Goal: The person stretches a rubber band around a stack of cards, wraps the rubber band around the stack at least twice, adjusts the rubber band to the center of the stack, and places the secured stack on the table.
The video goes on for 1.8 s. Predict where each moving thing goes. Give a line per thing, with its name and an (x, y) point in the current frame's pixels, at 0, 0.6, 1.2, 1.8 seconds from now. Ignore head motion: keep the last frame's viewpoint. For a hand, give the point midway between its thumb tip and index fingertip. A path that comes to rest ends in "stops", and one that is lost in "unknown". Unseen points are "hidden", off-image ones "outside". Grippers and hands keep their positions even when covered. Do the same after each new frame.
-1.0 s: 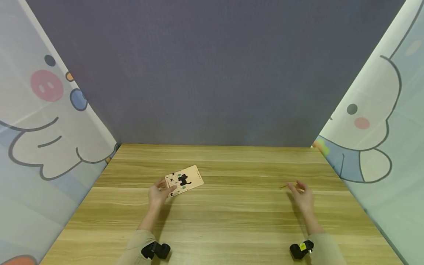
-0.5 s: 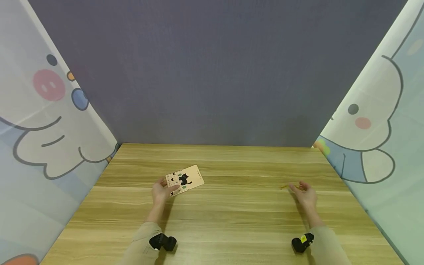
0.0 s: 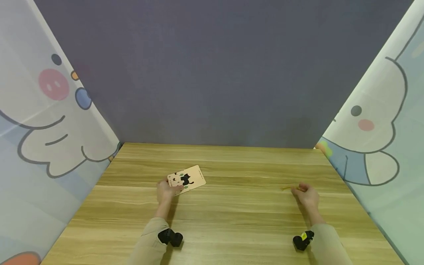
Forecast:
right hand: (300, 192) (300, 194) (300, 193) (291, 191)

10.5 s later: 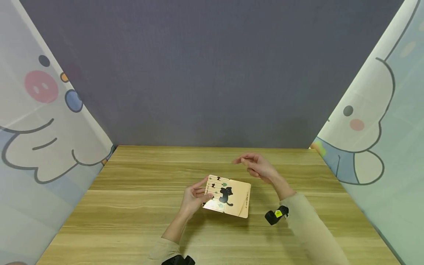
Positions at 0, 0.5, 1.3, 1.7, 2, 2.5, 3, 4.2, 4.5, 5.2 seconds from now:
stack of cream cards with black cat: (227, 196) (227, 198) (226, 197) (225, 195) (224, 194) (223, 191) (222, 189) (219, 182) stops
yellow rubber band: (246, 194) (247, 202) (242, 201) (238, 198) (237, 197) (238, 193) (237, 192) (233, 181) stops
left hand: (209, 190) (210, 192) (209, 191) (206, 190) (205, 189) (204, 187) (202, 186) (200, 181) (200, 179) (201, 176)
right hand: (239, 163) (242, 182) (239, 191) (238, 194) (237, 198) (236, 200) (232, 200) (237, 189) (238, 185) (237, 194)

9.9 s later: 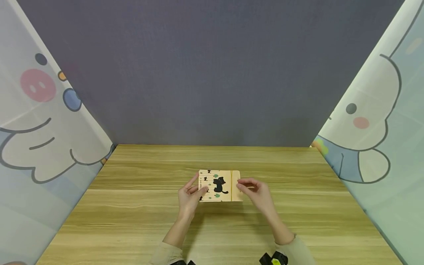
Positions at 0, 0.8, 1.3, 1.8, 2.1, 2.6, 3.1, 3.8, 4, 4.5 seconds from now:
right hand: (238, 187) (235, 172) (234, 176) (232, 178) (233, 176) (234, 178) (231, 178) stops

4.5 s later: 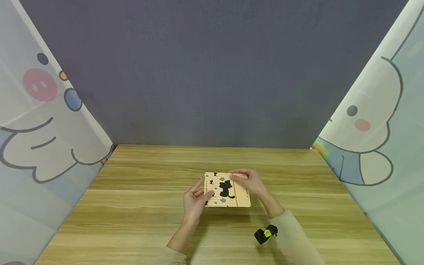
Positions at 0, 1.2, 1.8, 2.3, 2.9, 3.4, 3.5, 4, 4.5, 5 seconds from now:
stack of cream cards with black cat: (227, 189) (221, 184) (220, 182) (220, 182) (222, 182) (222, 183) (222, 183) (225, 184) (222, 183) (226, 185)
yellow rubber band: (235, 190) (229, 184) (228, 182) (228, 181) (229, 182) (229, 182) (228, 182) (230, 184) (226, 182) (230, 184)
left hand: (207, 187) (201, 183) (201, 181) (200, 180) (202, 181) (202, 182) (202, 182) (206, 183) (202, 182) (206, 183)
right hand: (230, 177) (251, 182) (244, 196) (235, 203) (229, 204) (230, 204) (232, 203) (226, 205) (229, 204) (223, 205)

